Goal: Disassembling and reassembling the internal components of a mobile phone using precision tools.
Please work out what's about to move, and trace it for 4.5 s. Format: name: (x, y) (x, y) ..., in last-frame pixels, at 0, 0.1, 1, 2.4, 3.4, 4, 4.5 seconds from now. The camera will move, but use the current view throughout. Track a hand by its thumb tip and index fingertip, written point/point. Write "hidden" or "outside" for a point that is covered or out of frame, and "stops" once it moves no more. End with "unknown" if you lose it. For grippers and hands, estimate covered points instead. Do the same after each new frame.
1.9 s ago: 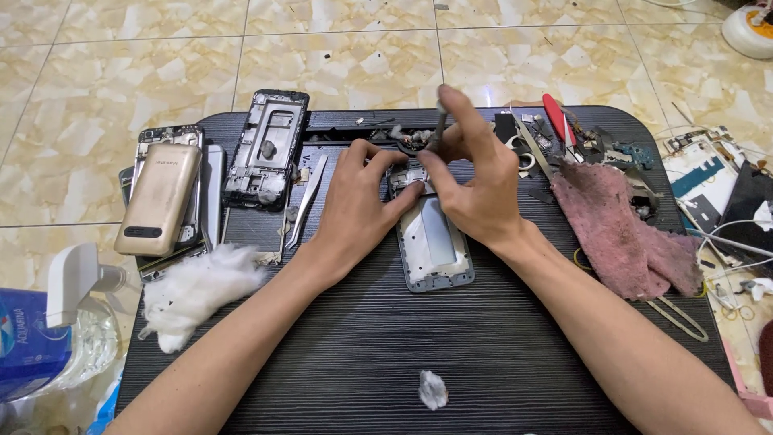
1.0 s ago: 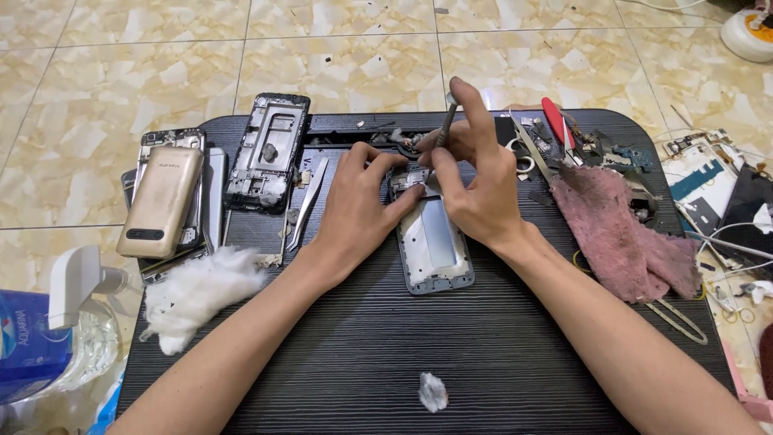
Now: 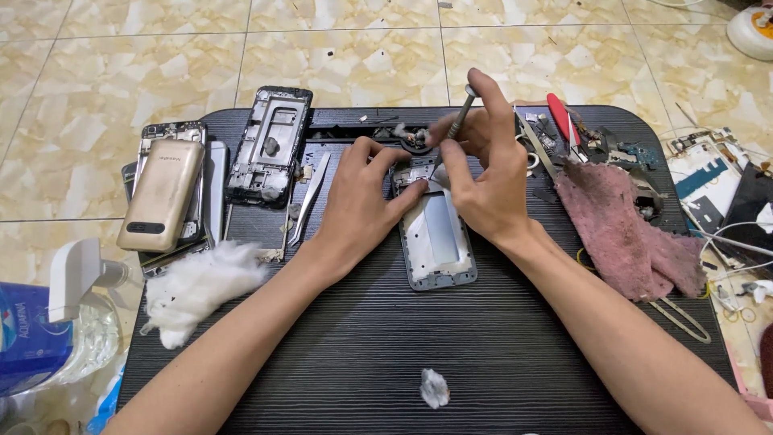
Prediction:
gray precision screwdriver: (454, 130) (443, 133) (459, 124) (468, 121) (451, 131) (449, 132) (437, 133)
opened phone with silver midframe: (432, 230) (433, 230) (436, 232) (419, 226) (415, 210) stops
left hand: (421, 186)/(406, 158) (421, 187)/(406, 158) (431, 178)/(420, 166) (416, 210)/(385, 184) (432, 203)/(402, 179) stops
right hand: (447, 146)/(473, 75) (432, 148)/(456, 79) (448, 141)/(487, 67) (460, 127)/(503, 68) (438, 146)/(478, 81) (440, 145)/(474, 85) (422, 145)/(450, 85)

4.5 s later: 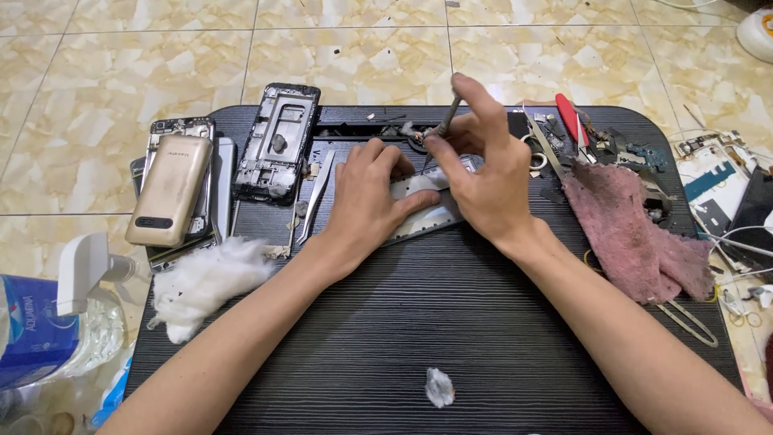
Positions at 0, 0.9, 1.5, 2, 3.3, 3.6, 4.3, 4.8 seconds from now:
gray precision screwdriver: (443, 128) (428, 138) (428, 139) (432, 140) (444, 134) (439, 140) stops
left hand: (434, 200)/(409, 175) (431, 196)/(401, 177) (429, 198)/(402, 177) (434, 194)/(404, 176) (417, 205)/(388, 169) (431, 213)/(411, 180) (426, 201)/(403, 177) (426, 200)/(405, 177)
right hand: (428, 140)/(458, 79) (413, 153)/(433, 91) (414, 156)/(439, 88) (422, 154)/(440, 89) (428, 152)/(468, 80) (425, 156)/(455, 86) (426, 157)/(443, 84) (430, 156)/(446, 88)

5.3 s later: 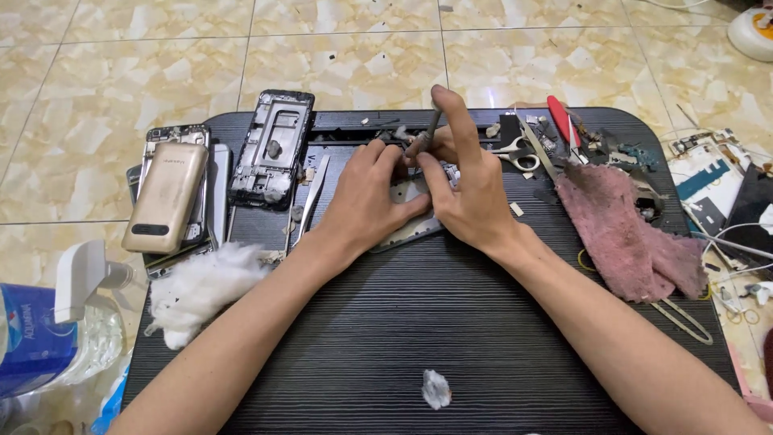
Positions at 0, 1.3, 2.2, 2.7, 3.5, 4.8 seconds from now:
gray precision screwdriver: (428, 139) (427, 142) (428, 140) (425, 143) (429, 136) (452, 130)
left hand: (425, 196)/(405, 167) (433, 200)/(401, 178) (428, 198)/(405, 174) (414, 182)/(408, 171) stops
right hand: (421, 159)/(437, 91) (411, 162)/(437, 88) (423, 159)/(442, 88) (419, 165)/(435, 98) (413, 162)/(444, 87) (436, 146)/(488, 73)

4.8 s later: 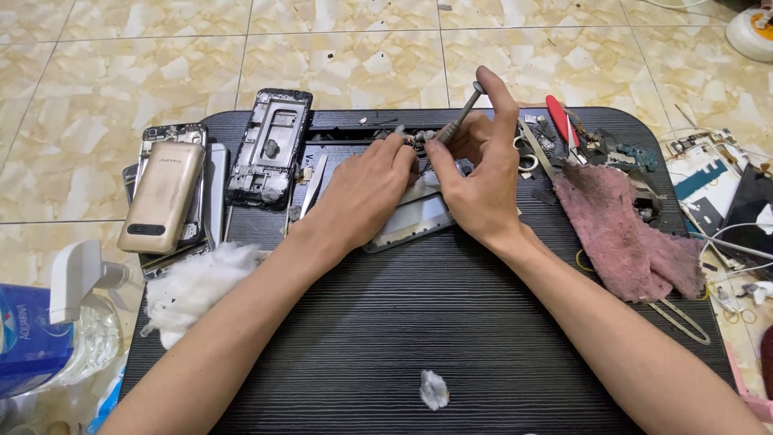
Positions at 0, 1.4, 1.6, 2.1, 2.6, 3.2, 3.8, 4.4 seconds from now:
gray precision screwdriver: (451, 129) (449, 129) (452, 128) (451, 130) (445, 133) (442, 135) (434, 136) (432, 137)
left hand: (409, 177)/(403, 165) (410, 178)/(406, 170) (409, 174)/(405, 164) (430, 198)/(404, 174) stops
right hand: (434, 146)/(486, 71) (432, 145)/(483, 71) (434, 143)/(487, 71) (434, 143)/(483, 79) (431, 149)/(478, 78) (427, 152)/(469, 83) (424, 156)/(453, 81) (419, 155)/(454, 84)

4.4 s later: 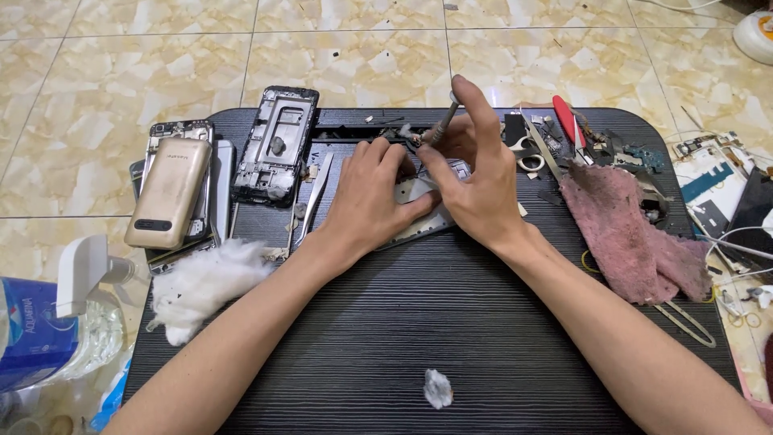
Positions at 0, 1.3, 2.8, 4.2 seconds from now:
gray precision screwdriver: (436, 134) (469, 118) (450, 127) (454, 128)
left hand: (430, 197)/(406, 174) (418, 179)/(413, 172) (439, 199)/(407, 171) (437, 197)/(408, 172)
right hand: (423, 152)/(460, 80) (456, 131)/(511, 68) (438, 142)/(482, 74) (441, 145)/(489, 71)

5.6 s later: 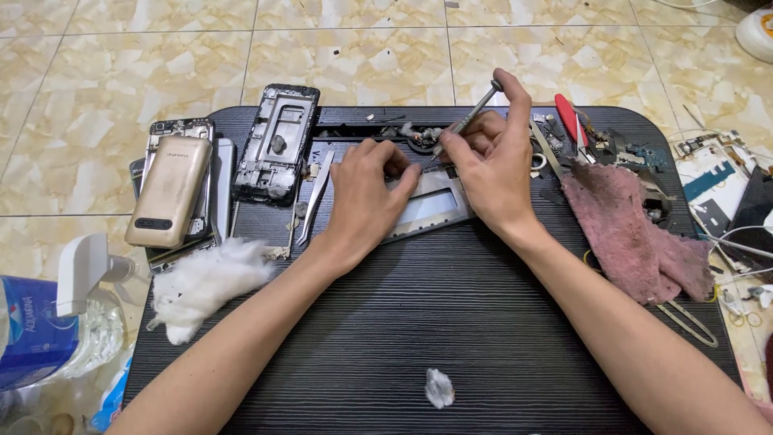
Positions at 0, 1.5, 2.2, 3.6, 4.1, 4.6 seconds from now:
silver metal tweezers: (316, 196) (365, 140) (370, 149) stops
left hand: (417, 171)/(406, 176) (355, 125)/(358, 132) (373, 131)/(352, 137) (403, 167)/(392, 156) stops

